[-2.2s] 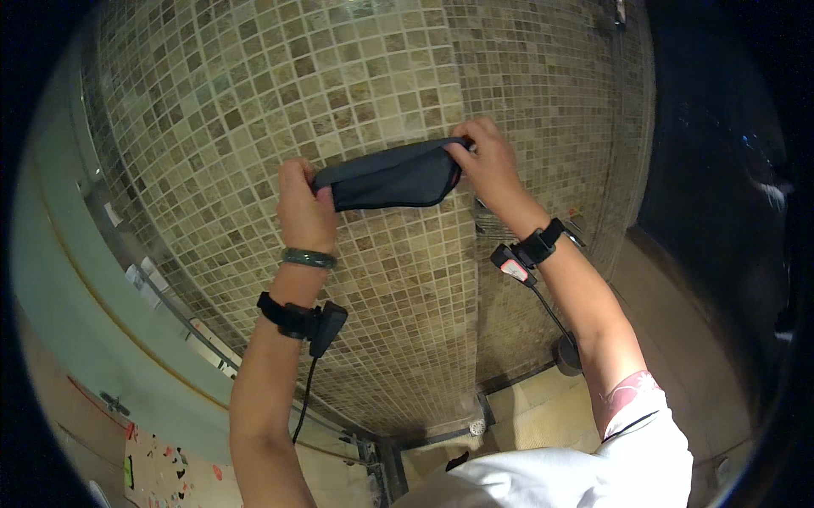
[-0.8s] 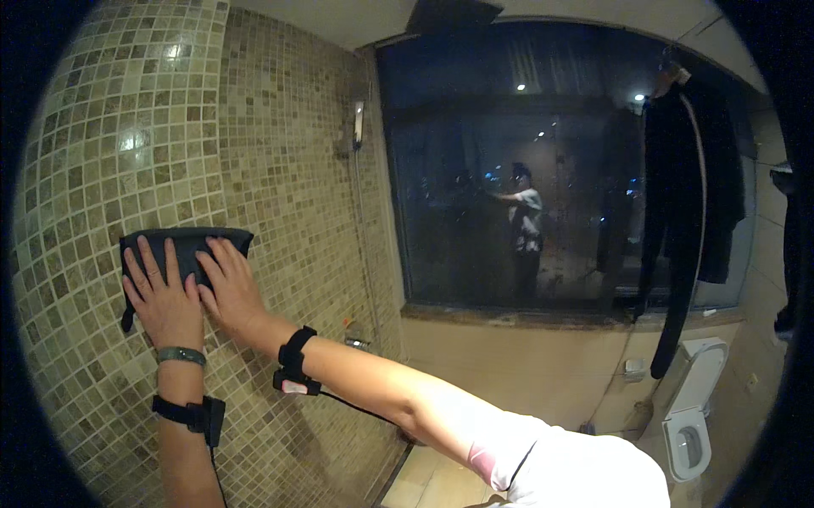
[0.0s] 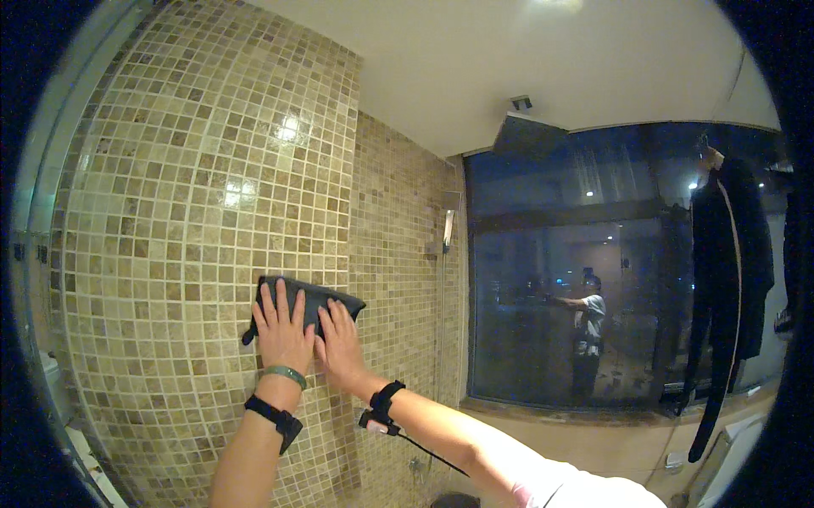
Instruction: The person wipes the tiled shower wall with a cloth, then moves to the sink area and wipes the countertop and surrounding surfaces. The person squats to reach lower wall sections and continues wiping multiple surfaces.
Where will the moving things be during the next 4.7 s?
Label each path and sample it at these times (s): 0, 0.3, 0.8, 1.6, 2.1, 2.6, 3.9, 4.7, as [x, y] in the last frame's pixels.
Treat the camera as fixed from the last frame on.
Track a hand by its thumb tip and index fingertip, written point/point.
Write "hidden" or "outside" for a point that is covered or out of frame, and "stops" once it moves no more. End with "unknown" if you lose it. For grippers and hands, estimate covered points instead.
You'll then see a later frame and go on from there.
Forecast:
dark gray cleaning cloth: [309, 300] [307, 288] [311, 366] [178, 357] [178, 451] [270, 414] [315, 406] [318, 419]
left hand: [311, 323]/[298, 289] [307, 310]/[295, 275] [312, 389]/[298, 359] [177, 376]/[154, 342] [182, 465]/[152, 447] [273, 435]/[251, 411] [344, 426]/[339, 402] [342, 445]/[331, 424]
right hand: [316, 336]/[323, 307] [314, 325]/[320, 293] [319, 395]/[319, 368] [202, 401]/[188, 368] [217, 481]/[192, 460] [290, 438]/[283, 414] [321, 406]/[308, 408] [317, 424]/[308, 411]

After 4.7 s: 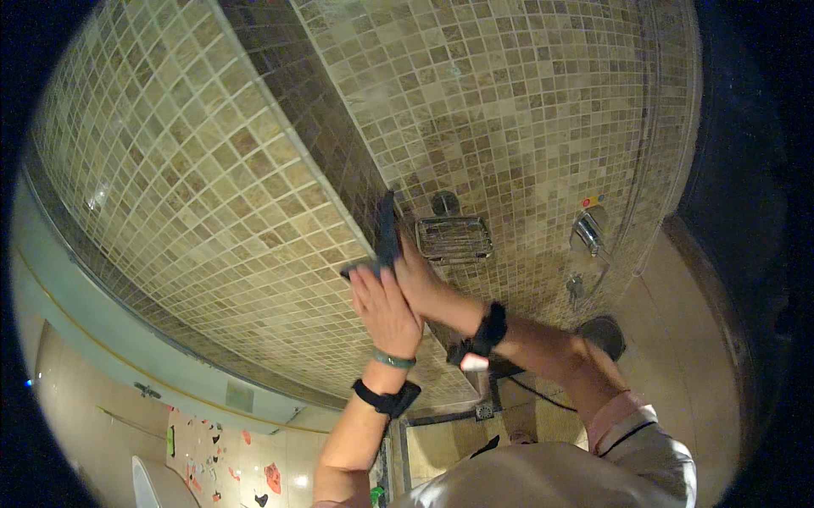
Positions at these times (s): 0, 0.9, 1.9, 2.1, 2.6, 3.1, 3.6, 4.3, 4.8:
dark gray cleaning cloth: [385, 245] [426, 326] [403, 316] [408, 322] [356, 322] [268, 290] [285, 332] [322, 310] [341, 335]
left hand: [407, 292]/[381, 265] [424, 334]/[404, 317] [414, 323]/[381, 316] [419, 328]/[385, 321] [366, 322]/[328, 314] [282, 291]/[242, 285] [284, 330]/[261, 330] [331, 312]/[294, 309] [346, 330]/[312, 331]
right hand: [391, 248]/[388, 223] [432, 315]/[433, 300] [421, 335]/[417, 307] [430, 335]/[427, 316] [385, 347]/[377, 322] [299, 308]/[293, 289] [303, 334]/[300, 324] [358, 320]/[352, 303] [366, 341]/[359, 336]

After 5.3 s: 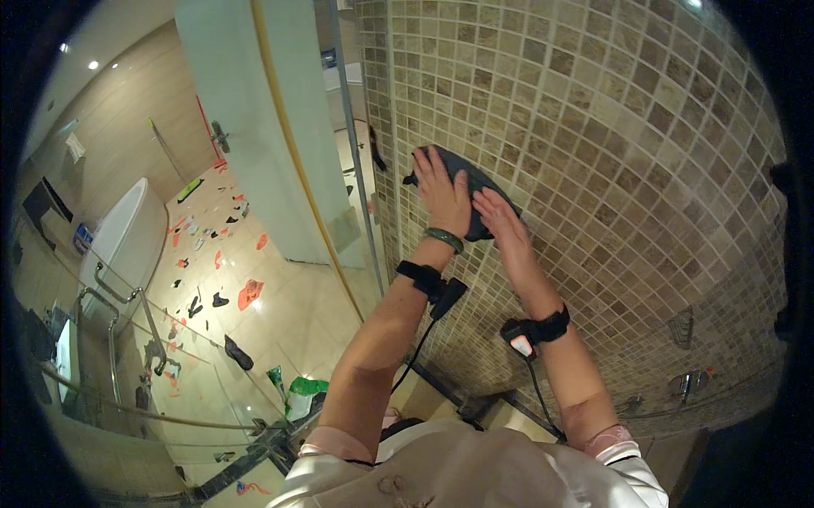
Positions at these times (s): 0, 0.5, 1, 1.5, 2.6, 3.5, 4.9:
dark gray cleaning cloth: [471, 188] [453, 254] [532, 290] [586, 298] [582, 327] [557, 334] [558, 338]
left hand: [461, 172]/[428, 146] [445, 245]/[421, 231] [528, 299]/[517, 270] [583, 316]/[582, 284] [569, 346]/[580, 322] [542, 362]/[559, 345] [532, 353]/[543, 325]
right hand: [499, 205]/[482, 191] [459, 271]/[458, 261] [552, 321]/[549, 300] [603, 341]/[601, 315] [584, 360]/[592, 342] [553, 356]/[561, 348] [555, 343]/[580, 343]

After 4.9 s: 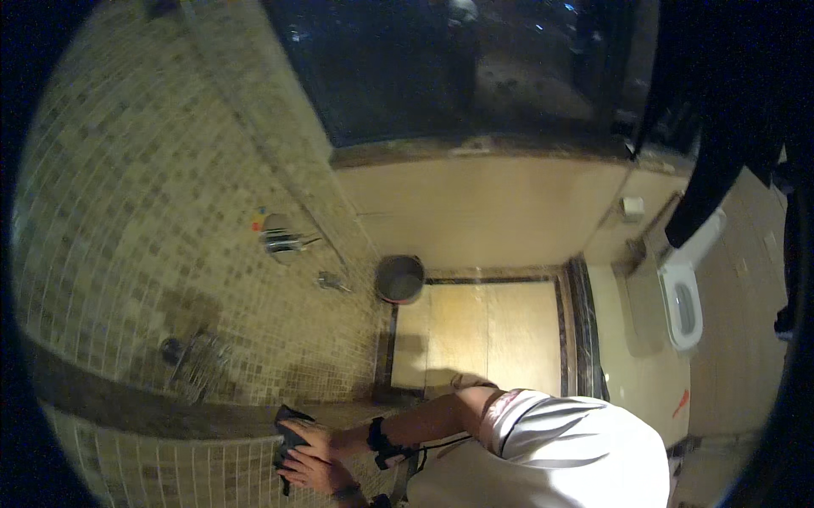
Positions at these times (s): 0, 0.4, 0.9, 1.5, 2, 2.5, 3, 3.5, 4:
dark gray cleaning cloth: [289, 438] [258, 441] [287, 450] [259, 458] [271, 448] [263, 477] outside outside outside
left hand: [317, 449]/[288, 450] [294, 464]/[264, 471] [307, 467]/[284, 463] [281, 461]/[256, 464] [294, 460]/[273, 463] [273, 491]/[253, 497] outside outside outside
right hand: [293, 448]/[279, 420] [261, 477]/[237, 450] [289, 467]/[273, 437] [265, 474]/[248, 441] [270, 454]/[247, 418] [286, 468]/[257, 459] outside outside [344, 506]/outside

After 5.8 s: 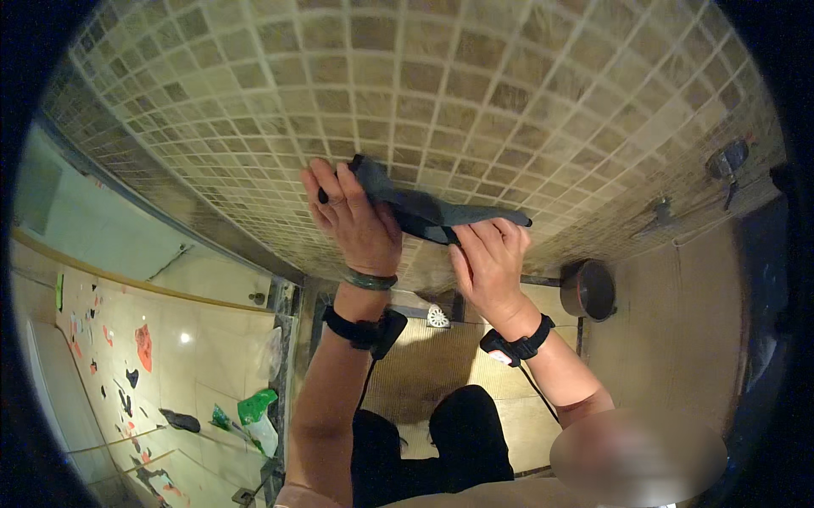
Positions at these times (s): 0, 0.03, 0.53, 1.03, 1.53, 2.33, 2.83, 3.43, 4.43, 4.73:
dark gray cleaning cloth: [426, 212] [427, 217] [440, 239] [485, 219] [514, 213] [528, 204] [575, 142] [521, 204] [389, 184] [351, 237]
left hand: [375, 197]/[341, 163] [377, 201]/[346, 168] [392, 226]/[388, 203] [446, 217]/[469, 201] [490, 199]/[515, 179] [522, 199]/[551, 177] [582, 177]/[617, 153] [498, 200]/[523, 177] [327, 184]/[333, 172] [318, 235]/[318, 228]
right hand: [456, 249]/[455, 226] [455, 252]/[454, 231] [450, 264]/[457, 246] [488, 238]/[503, 226] [524, 215]/[554, 199] [530, 199]/[530, 186] [565, 132]/[571, 113] [534, 208]/[549, 193] [418, 217]/[417, 199] [384, 255]/[369, 243]

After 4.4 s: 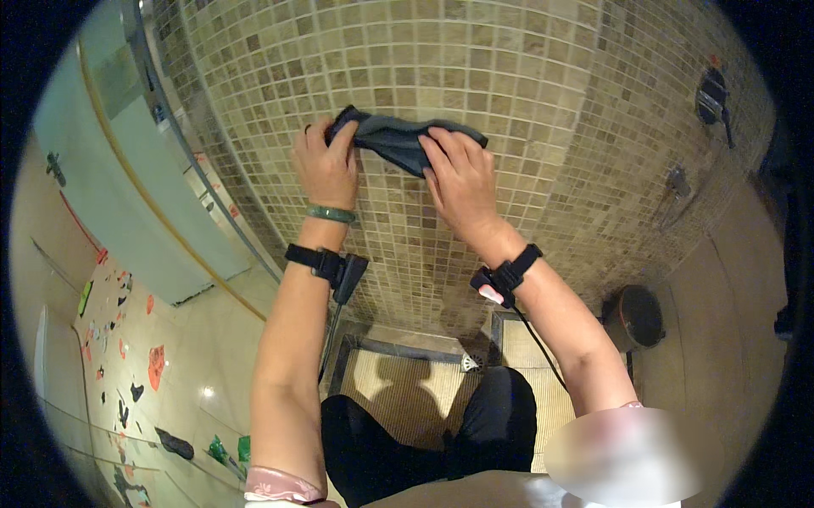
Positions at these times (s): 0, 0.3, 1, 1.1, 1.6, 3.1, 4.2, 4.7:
dark gray cleaning cloth: [401, 141] [373, 234] [324, 250] [347, 275] [356, 267] [477, 312] [373, 304] [423, 319]
left hand: [348, 150]/[352, 131] [342, 237]/[342, 229] [314, 260]/[311, 255] [340, 284]/[338, 279] [354, 283]/[349, 281] [456, 316]/[452, 313] [357, 305]/[354, 303] [413, 323]/[411, 322]
right hand: [431, 177]/[424, 145] [406, 250]/[390, 235] [346, 264]/[332, 253] [371, 286]/[358, 276] [376, 283]/[362, 270] [491, 322]/[485, 310] [395, 322]/[381, 310] [432, 334]/[428, 328]

